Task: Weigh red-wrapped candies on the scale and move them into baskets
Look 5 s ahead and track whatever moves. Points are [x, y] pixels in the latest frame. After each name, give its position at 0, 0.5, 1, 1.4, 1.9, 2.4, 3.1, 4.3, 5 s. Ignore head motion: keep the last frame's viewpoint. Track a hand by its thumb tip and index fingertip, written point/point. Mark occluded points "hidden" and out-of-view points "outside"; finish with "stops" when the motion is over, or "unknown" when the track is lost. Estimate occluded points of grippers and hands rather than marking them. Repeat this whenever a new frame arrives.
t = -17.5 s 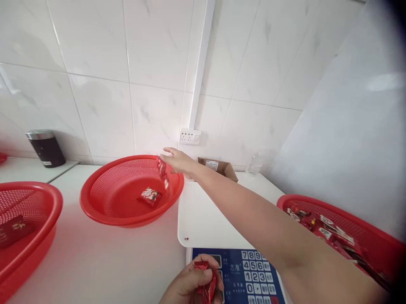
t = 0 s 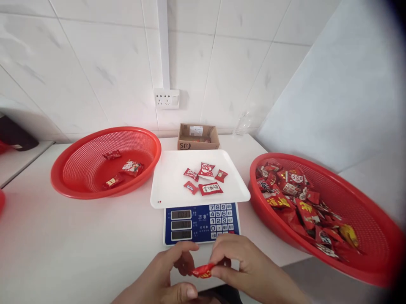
red candy with yellow lettering: [203, 271] [195, 293] [188, 230] [203, 185] stops
left hand: [192, 292]/[194, 254] outside [199, 228]/[201, 209] [197, 192]/[195, 177] [165, 242]/[165, 231] [176, 248]/[181, 243] [179, 250]/[184, 245] [178, 254]/[183, 250] [158, 231]/[159, 227]
right hand: [214, 266]/[216, 273] [206, 288]/[206, 297] [289, 222]/[281, 225] [279, 230]/[270, 228] [262, 224]/[255, 221] [262, 226]/[253, 223] [257, 224]/[247, 221] [251, 225]/[242, 220] [251, 225]/[243, 221]

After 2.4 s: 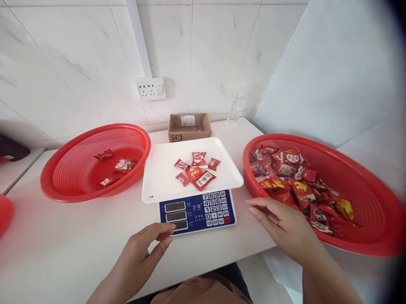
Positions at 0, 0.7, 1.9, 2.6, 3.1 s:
left hand: [168, 237]/[174, 231] [171, 238]/[178, 233] [171, 241]/[177, 237] [148, 223]/[152, 219] [109, 182]/[107, 180]
right hand: [252, 208]/[245, 205] [247, 206]/[239, 204] [242, 208]/[234, 204] stops

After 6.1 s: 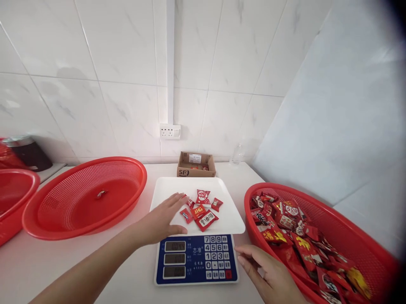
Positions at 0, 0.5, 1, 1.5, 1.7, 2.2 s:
pair of small red candies: [188, 209] [185, 204] [154, 197] [118, 188] stops
bunch of red-and-white candies: [208, 208] [208, 208] [208, 208] [213, 205] [210, 199] [204, 185]
left hand: [184, 227]/[187, 199] [184, 204]/[186, 202] [140, 179]/[138, 171] [231, 231]/[227, 203] [231, 214]/[224, 204] [208, 193]/[204, 188]
right hand: [239, 256]/[232, 252] [241, 258]/[233, 254] [239, 256]/[232, 254] [240, 264]/[231, 259] stops

